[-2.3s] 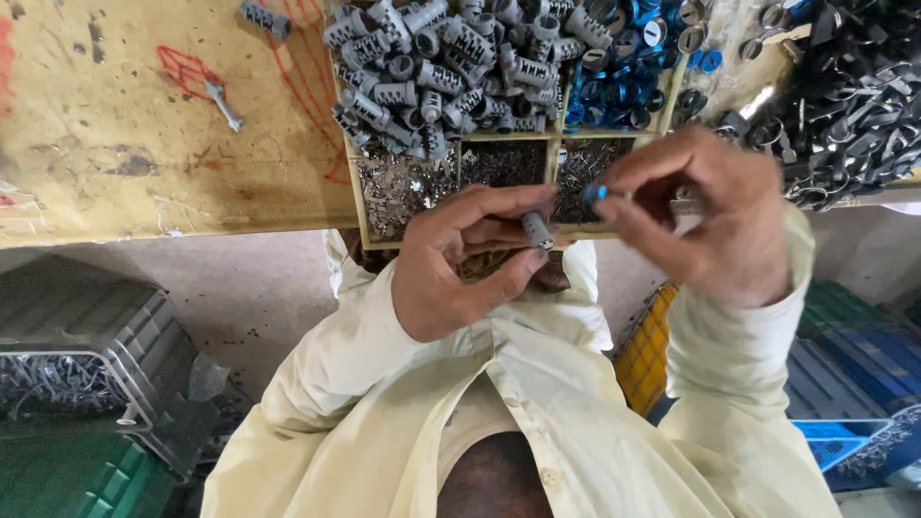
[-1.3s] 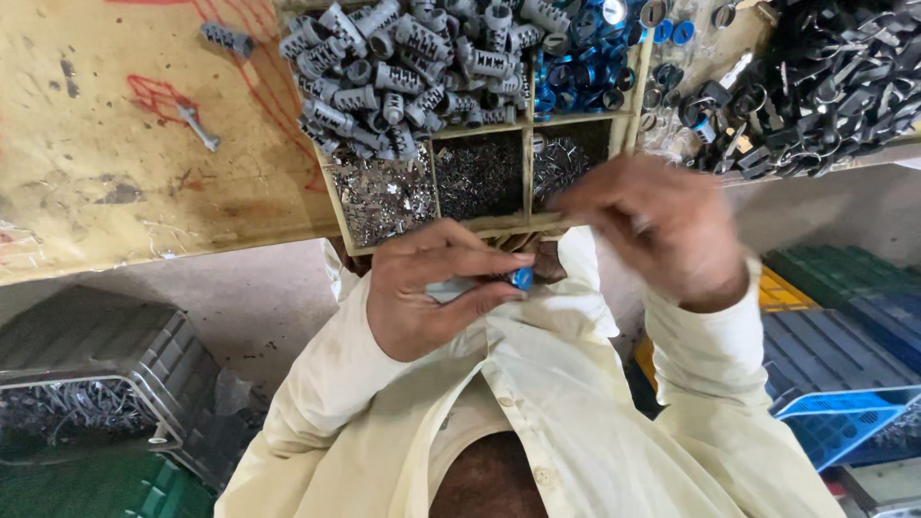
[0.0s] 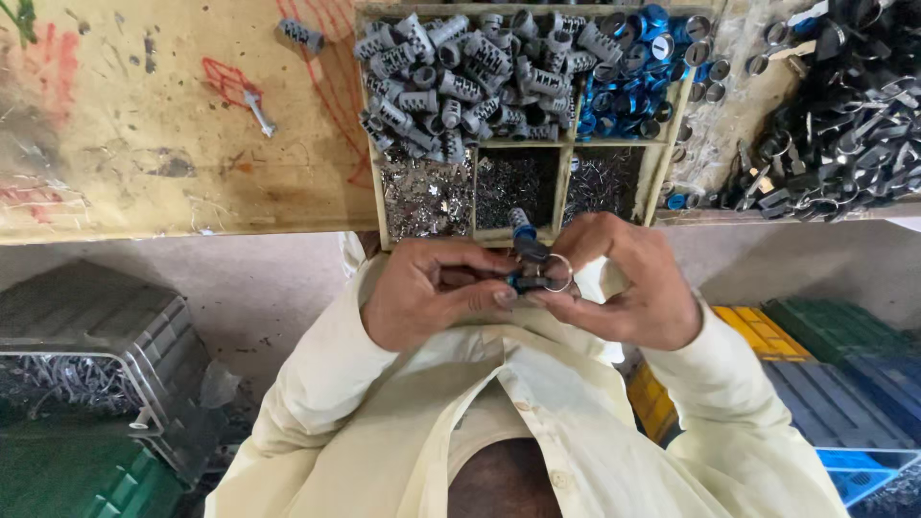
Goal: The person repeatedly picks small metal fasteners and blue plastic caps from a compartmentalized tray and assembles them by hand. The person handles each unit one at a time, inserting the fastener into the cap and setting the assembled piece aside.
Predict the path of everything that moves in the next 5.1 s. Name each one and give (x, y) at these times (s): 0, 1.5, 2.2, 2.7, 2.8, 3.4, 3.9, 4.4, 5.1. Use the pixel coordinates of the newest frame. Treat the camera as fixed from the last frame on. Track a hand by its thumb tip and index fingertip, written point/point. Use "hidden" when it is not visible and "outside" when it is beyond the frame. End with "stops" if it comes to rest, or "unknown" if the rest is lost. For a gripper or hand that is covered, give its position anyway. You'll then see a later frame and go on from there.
small metal fastener: hidden (520, 263) (540, 251) (538, 254) (538, 255) (524, 246) (538, 241) (552, 236) (500, 248)
left hand: (508, 293)/(517, 260) (504, 279)/(505, 262) (518, 268)/(531, 240) (517, 265)/(530, 243) (516, 267)/(527, 247) (515, 258)/(520, 242) (522, 252)/(531, 239) (536, 237)/(556, 238) (490, 267)/(493, 247)
right hand: (537, 296)/(566, 265) (555, 232)/(560, 216) (559, 263)/(565, 246) (551, 262)/(561, 243) (550, 262)/(558, 245) (552, 243)/(578, 227) (602, 210)/(608, 202) (560, 246)/(582, 239) (527, 263)/(521, 256)

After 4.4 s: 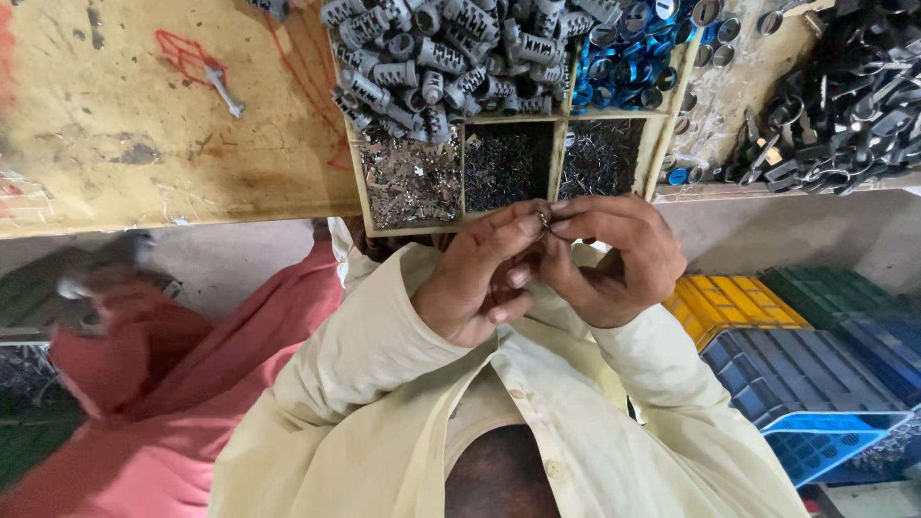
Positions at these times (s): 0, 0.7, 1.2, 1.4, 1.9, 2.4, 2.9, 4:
small metal fastener: (544, 220) (486, 236) (461, 232) (500, 242) (497, 233) (492, 224) hidden hidden
grey slotted lock cylinder: hidden hidden (484, 140) (520, 244) (505, 236) (498, 227) (526, 270) (542, 236)
left hand: (527, 221)/(548, 222) (476, 257)/(479, 235) (448, 248)/(445, 225) (487, 256)/(482, 234) (498, 263)/(476, 237) (491, 248)/(473, 228) (504, 290)/(522, 245) (526, 256)/(546, 216)
right hand: (552, 231)/(576, 225) (516, 251)/(509, 245) (502, 150)/(520, 132) (532, 239)/(561, 205) (527, 241)/(528, 230) (528, 233)/(515, 215) (513, 282)/(535, 293) (571, 236)/(597, 199)

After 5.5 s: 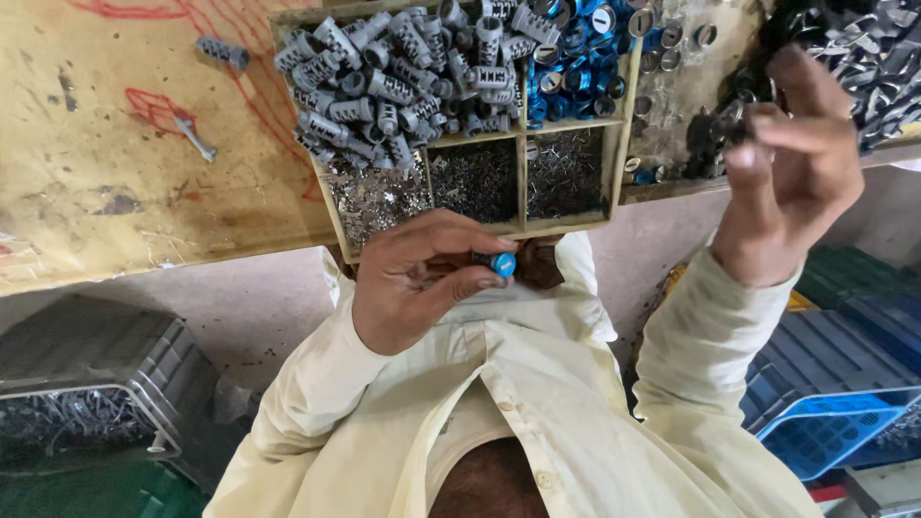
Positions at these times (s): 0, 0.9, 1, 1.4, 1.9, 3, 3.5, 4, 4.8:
grey slotted lock cylinder: (485, 260) (621, 164) (689, 67) (643, 90) stops
blue round cap: (504, 265) (645, 168) (696, 87) (652, 102) stops
black keys on a ring: (731, 127) (671, 181) (714, 139) (661, 124) stops
small metal fastener: hidden hidden hidden hidden hidden (495, 246) (486, 254) (512, 255) (491, 266)
left hand: (489, 279)/(501, 249) (428, 267)/(406, 236) (392, 228)/(378, 214) (389, 241)/(375, 225) (376, 245)/(367, 230) (471, 257)/(483, 232) (472, 273)/(477, 253) (492, 275)/(502, 255) (475, 279)/(483, 262)
right hand: (712, 157)/(743, 142) (642, 183)/(659, 148) (686, 138)/(693, 116) (483, 215)/(473, 196) (493, 219)/(478, 205) (522, 245)/(519, 242) (521, 219)/(535, 204) (557, 236)/(568, 221) (499, 269)/(512, 264)

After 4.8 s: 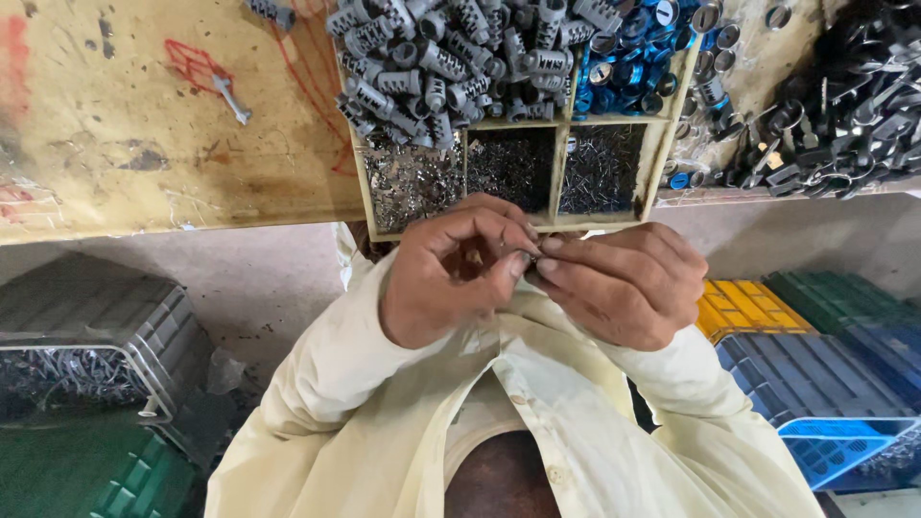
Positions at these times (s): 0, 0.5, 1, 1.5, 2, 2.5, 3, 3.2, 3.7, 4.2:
small metal fastener: (531, 258) (465, 229) (519, 246) (508, 247) (494, 239) (493, 237) hidden hidden hidden hidden
grey slotted lock cylinder: hidden (513, 148) (542, 252) (525, 251) (505, 246) (504, 243) (555, 270) (511, 261) (539, 244) (543, 236)
left hand: (513, 270)/(522, 253) (453, 244)/(461, 230) (498, 258)/(497, 245) (497, 265)/(483, 248) (495, 263)/(470, 241) (491, 258)/(468, 238) (535, 286)/(543, 255) (508, 280)/(525, 237) (527, 276)/(546, 236) (534, 267)/(548, 213)
right hand: (537, 262)/(556, 258) (509, 170)/(515, 139) (551, 266)/(579, 241) (536, 246)/(541, 230) (533, 242)/(520, 230) (527, 238)/(515, 223) (527, 270)/(568, 248) (524, 280)/(531, 265) (631, 115)/(649, 103) (640, 141)/(656, 128)

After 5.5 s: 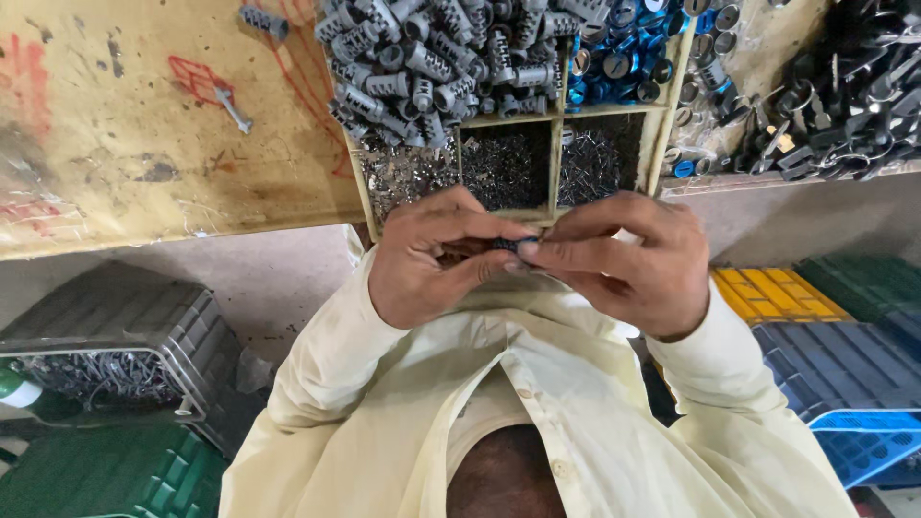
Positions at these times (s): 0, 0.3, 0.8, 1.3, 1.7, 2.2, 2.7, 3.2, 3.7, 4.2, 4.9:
grey slotted lock cylinder: (714, 75) (714, 75) (774, 116) (498, 199) hidden hidden hidden hidden hidden hidden hidden
blue round cap: (724, 89) (724, 89) (779, 129) (502, 205) hidden hidden hidden hidden hidden hidden hidden
black keys on a ring: (732, 112) (732, 112) (819, 147) (522, 242) (540, 114) hidden hidden hidden hidden hidden hidden
grey slotted lock cylinder: (509, 246) (521, 256) (540, 256) (498, 258) hidden hidden hidden hidden hidden hidden hidden
blue round cap: (531, 248) (534, 260) (558, 259) hidden hidden hidden hidden hidden hidden hidden hidden
small metal fastener: hidden hidden hidden hidden hidden hidden hidden (455, 229) (517, 238) (511, 240) (554, 240)
left hand: (505, 263)/(516, 232) (521, 275)/(538, 249) (541, 273)/(560, 243) (507, 262)/(516, 242) (430, 300)/(403, 259) (412, 228)/(396, 216) (407, 227)/(395, 212) (441, 236)/(434, 222) (490, 254)/(504, 229) (492, 253)/(495, 232) (526, 250)/(543, 241)
right hand: (550, 264)/(555, 248) (575, 272)/(576, 267) (797, 165)/(840, 140) (557, 264)/(571, 255) (533, 199)/(555, 144) (510, 210)/(508, 197) (507, 221)/(513, 211) (520, 244)/(532, 230) (541, 247)/(537, 237) (526, 249)/(548, 228) (595, 238)/(615, 225)

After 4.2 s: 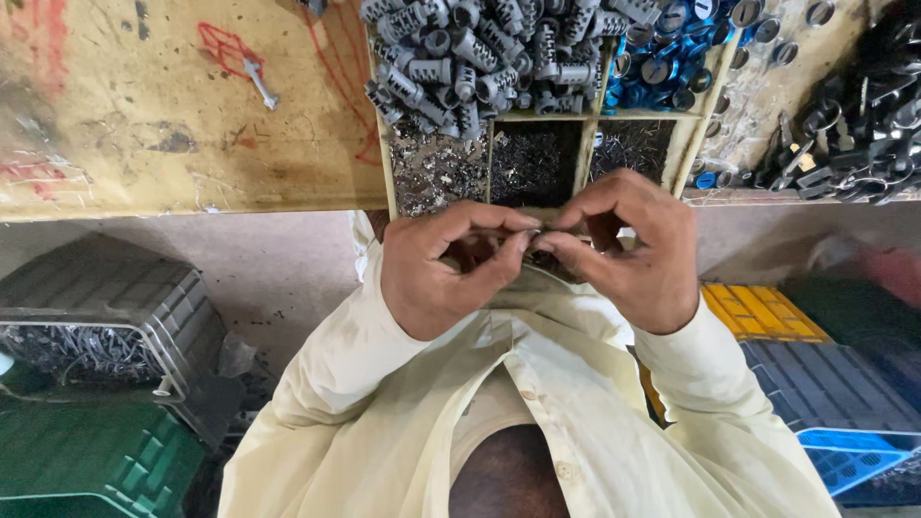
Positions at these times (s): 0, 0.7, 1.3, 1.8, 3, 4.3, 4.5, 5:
small metal fastener: (534, 235) (580, 238) (580, 213) (520, 227) (507, 222) (513, 224) hidden hidden
grey slotted lock cylinder: hidden hidden hidden hidden (595, 133) (523, 227) (567, 224) (506, 211)
left hand: (516, 247)/(520, 225) (551, 245)/(567, 238) (554, 218)/(576, 222) (505, 250)/(500, 228) (500, 237)/(500, 218) (518, 241)/(496, 221) (544, 266)/(547, 234) (504, 244)/(509, 217)
right hand: (548, 245)/(572, 225) (622, 238)/(644, 226) (590, 219)/(613, 219) (540, 247)/(525, 233) (579, 148)/(602, 108) (538, 227)/(541, 227) (562, 238)/(580, 207) (629, 109)/(633, 100)

